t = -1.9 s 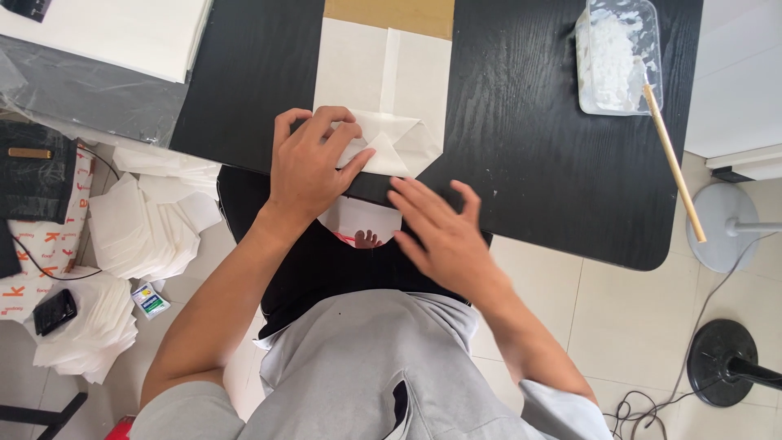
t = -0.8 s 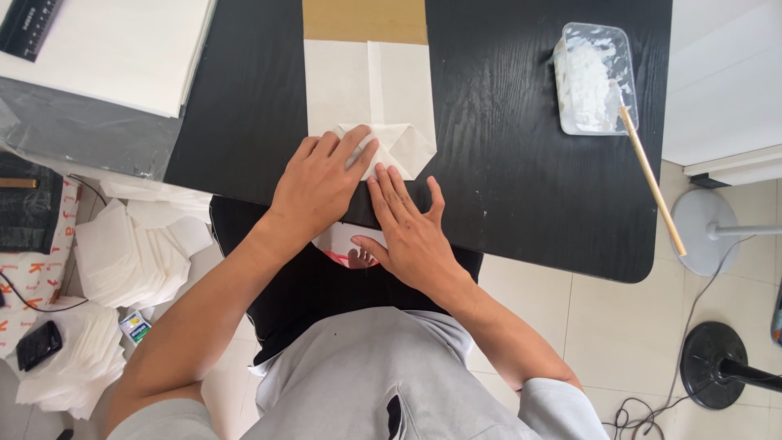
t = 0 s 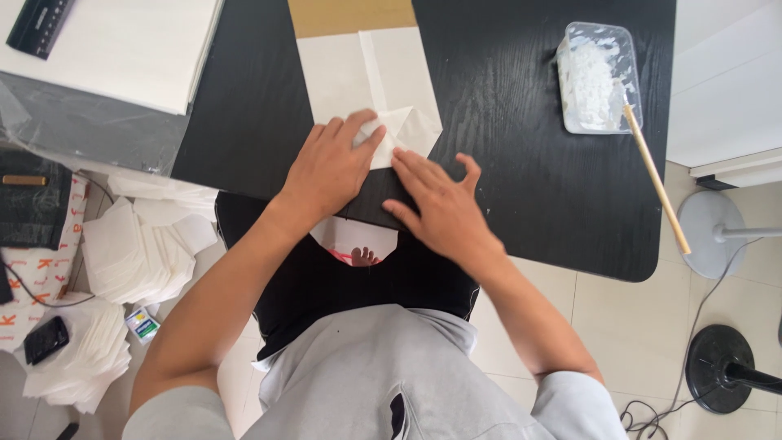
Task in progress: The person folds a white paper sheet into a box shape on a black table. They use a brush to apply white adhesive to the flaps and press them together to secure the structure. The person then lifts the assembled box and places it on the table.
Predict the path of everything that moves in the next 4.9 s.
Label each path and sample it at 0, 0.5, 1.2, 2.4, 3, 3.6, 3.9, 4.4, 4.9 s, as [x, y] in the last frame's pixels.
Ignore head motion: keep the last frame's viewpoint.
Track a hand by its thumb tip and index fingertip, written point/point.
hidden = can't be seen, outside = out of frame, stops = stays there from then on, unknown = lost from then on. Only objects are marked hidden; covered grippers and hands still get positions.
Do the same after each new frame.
white folded paper bag: [369, 98] [367, 98] [367, 94] [402, 176] [403, 162] [379, 118] [372, 99] [372, 93] [377, 120]
brown cardboard template: [352, 16] [351, 25] [351, 6] [389, 88] [387, 79] [370, 35] [392, 35] [376, 31] [361, 26]
left hand: [367, 152]/[379, 135] [380, 151]/[364, 98] [377, 135]/[367, 112] [387, 243]/[388, 234] [396, 233]/[385, 212] [371, 146]/[373, 143] [345, 132]/[364, 134] [376, 140]/[375, 115] [394, 218]/[396, 173]
right hand: [385, 204]/[393, 160] [391, 133]/[395, 97] [381, 130]/[387, 107] [453, 231]/[455, 227] [460, 200]/[457, 208] [438, 185]/[455, 134] [543, 173]/[550, 164] [580, 184]/[598, 176] [496, 208]/[503, 192]

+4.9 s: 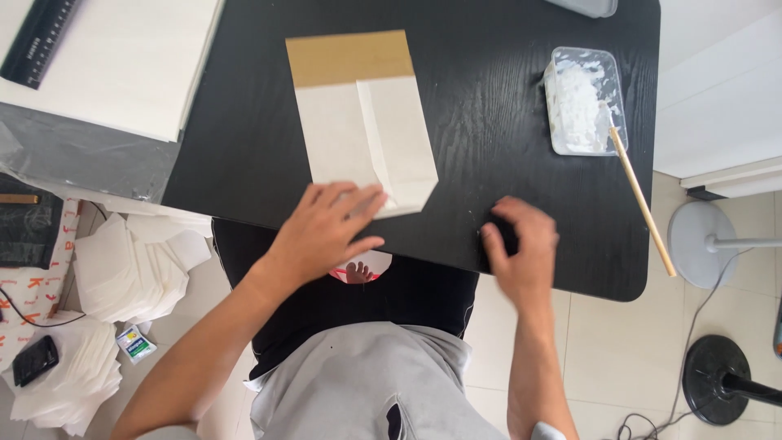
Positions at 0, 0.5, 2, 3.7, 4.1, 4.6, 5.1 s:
white folded paper bag: [367, 147] [371, 210] [384, 66] [269, 273] [257, 285] [476, 162] [471, 112]
brown cardboard template: [349, 57] [358, 119] hidden [102, 256] [82, 272] [124, 187] [326, 148]
left hand: [384, 243]/[385, 199] [370, 282]/[392, 273] [352, 153]/[361, 154] [36, 232]/[54, 251] outside/[16, 262] outside [269, 136]/[229, 83]
right hand: [485, 231]/[493, 214] [413, 281]/[384, 274] [413, 147]/[408, 129] [361, 296]/[349, 282] [361, 306]/[350, 291] [536, 228]/[536, 213] [538, 189]/[609, 131]

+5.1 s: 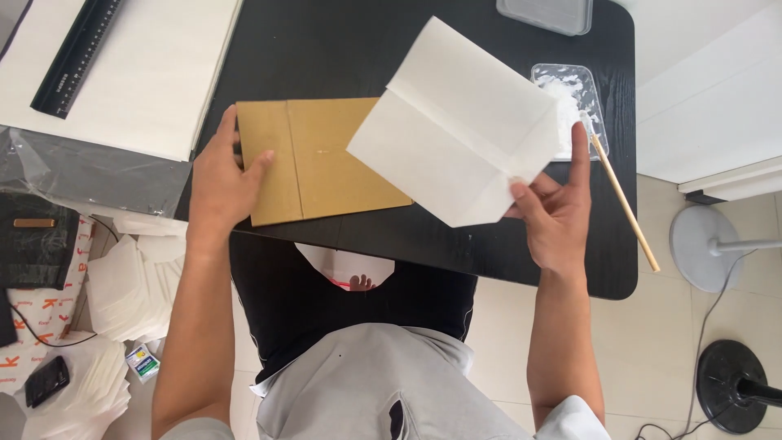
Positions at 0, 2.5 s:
brown cardboard template: [324, 161] [324, 143]
black ruler: [77, 55] outside
left hand: [271, 150]/[235, 105] [87, 4]/outside

